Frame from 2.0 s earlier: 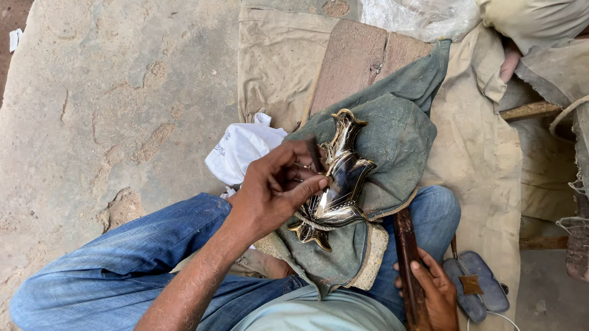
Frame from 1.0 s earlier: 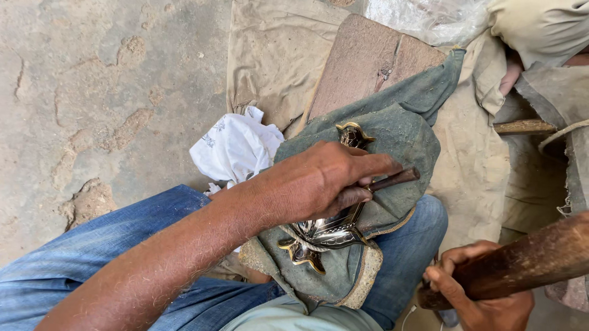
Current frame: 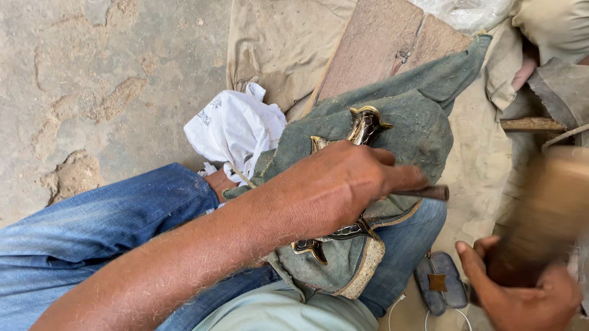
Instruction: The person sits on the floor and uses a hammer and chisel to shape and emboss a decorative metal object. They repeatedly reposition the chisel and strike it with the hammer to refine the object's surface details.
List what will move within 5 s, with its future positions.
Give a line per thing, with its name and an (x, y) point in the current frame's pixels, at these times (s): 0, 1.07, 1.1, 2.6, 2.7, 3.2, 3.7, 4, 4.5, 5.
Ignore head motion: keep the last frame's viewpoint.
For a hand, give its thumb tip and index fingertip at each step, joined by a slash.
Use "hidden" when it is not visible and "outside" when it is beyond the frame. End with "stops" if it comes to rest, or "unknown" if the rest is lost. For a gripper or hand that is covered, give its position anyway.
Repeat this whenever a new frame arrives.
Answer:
small metal chisel: (414, 191) (377, 150) (379, 152) (408, 234) (403, 234) (416, 209) (413, 212) (401, 186) (361, 149) (358, 147)
wooden stick mallet: (538, 221) (507, 93) (549, 81) (512, 314) (456, 268) (484, 257) (463, 248) (484, 202) (460, 127) (538, 78)
left hand: (377, 193)/(429, 174) (368, 184)/(373, 145) (369, 185)/(375, 146) (399, 216)/(430, 225) (401, 216)/(429, 224) (403, 189)/(444, 197) (406, 192)/(444, 201) (378, 175)/(426, 169) (356, 179)/(356, 137) (355, 177)/(358, 136)
right hand: (466, 255)/(481, 248) (491, 181)/(498, 151) (491, 182)/(499, 153) (433, 262)/(453, 266) (422, 261)/(441, 263) (420, 274)/(444, 260) (433, 262)/(458, 259) (465, 246)/(498, 229) (483, 168)/(481, 112) (503, 160)/(510, 115)

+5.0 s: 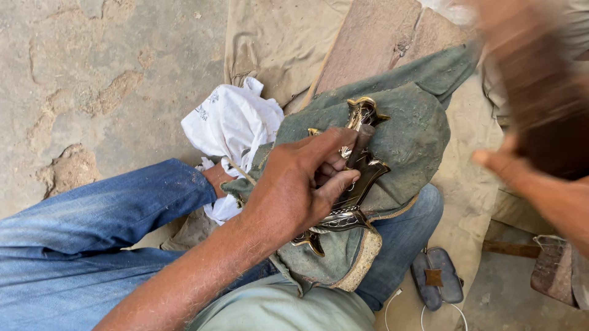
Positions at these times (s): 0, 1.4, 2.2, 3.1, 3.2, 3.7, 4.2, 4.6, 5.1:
small metal chisel: (358, 149) (434, 215) (393, 151) (345, 145) (345, 145) (372, 141) (369, 141) (398, 151) (421, 190)
wooden stick mallet: (534, 83) (525, 258) (478, 154) (483, 91) (514, 52) (482, 121) (484, 114) (496, 170) (528, 264)
left hand: (355, 178)/(358, 138) (427, 191)/(459, 205) (382, 175)/(397, 136) (361, 161)/(340, 144) (361, 163)/(340, 143) (378, 167)/(370, 131) (373, 170)/(365, 135) (387, 177)/(398, 141) (400, 182)/(440, 176)
right hand: (498, 162)/(505, 119) (441, 267)/(468, 262) (489, 199)/(512, 157) (530, 138)/(540, 102) (525, 134)/(532, 78) (505, 147)/(512, 90) (537, 199)/(529, 169) (517, 230)/(531, 194) (479, 244)/(512, 239)

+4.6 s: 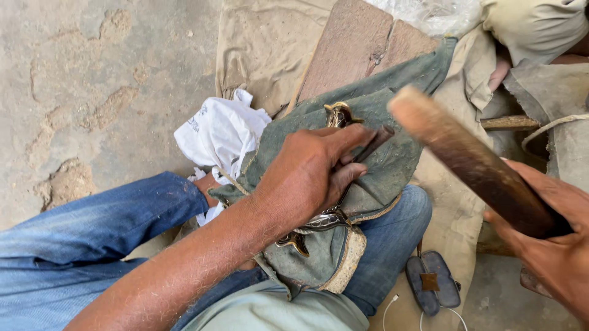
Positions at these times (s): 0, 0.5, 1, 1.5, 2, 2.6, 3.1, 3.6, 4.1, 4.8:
small metal chisel: (371, 147) (395, 184) (404, 207) (349, 152) (341, 150) (375, 153) (385, 159) (404, 192) (400, 192) (386, 191)
wooden stick mallet: (479, 165) (507, 254) (493, 292) (504, 210) (545, 72) (470, 158) (472, 176) (454, 225) (489, 250) (484, 241)
left hand: (362, 173)/(370, 138) (376, 178)/(413, 170) (401, 192)/(425, 201) (359, 173)/(349, 147) (350, 171)/(335, 151) (366, 175)/(371, 145) (371, 182)/(388, 145) (394, 179)/(420, 181) (395, 180)/(414, 182) (386, 173)/(406, 186)
right hand: (502, 223)/(514, 188) (460, 237)/(491, 230) (428, 252)/(453, 252) (442, 239)/(471, 216) (528, 188)/(533, 163) (508, 202)/(516, 177) (498, 222)/(508, 211) (430, 251)/(447, 240) (419, 242)/(435, 241) (415, 244)/(430, 242)

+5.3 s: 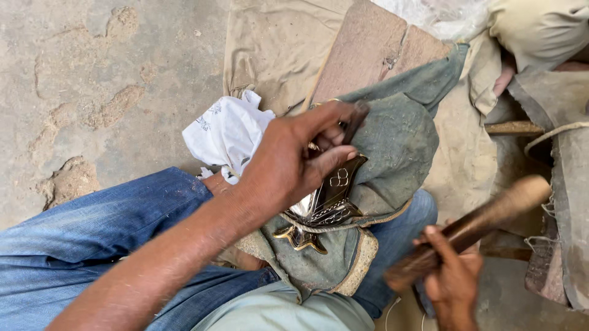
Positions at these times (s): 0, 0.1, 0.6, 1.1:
small metal chisel: (352, 126) (341, 130) (336, 126) (344, 125)
wooden stick mallet: (467, 232) (499, 209) (455, 79) (455, 112)
left hand: (359, 153)/(365, 112) (350, 157)/(341, 125) (347, 149)/(328, 134) (356, 148)/(348, 113)
right hand: (434, 233)/(450, 223) (459, 226)/(479, 207) (508, 142)/(504, 91) (508, 163)/(515, 136)

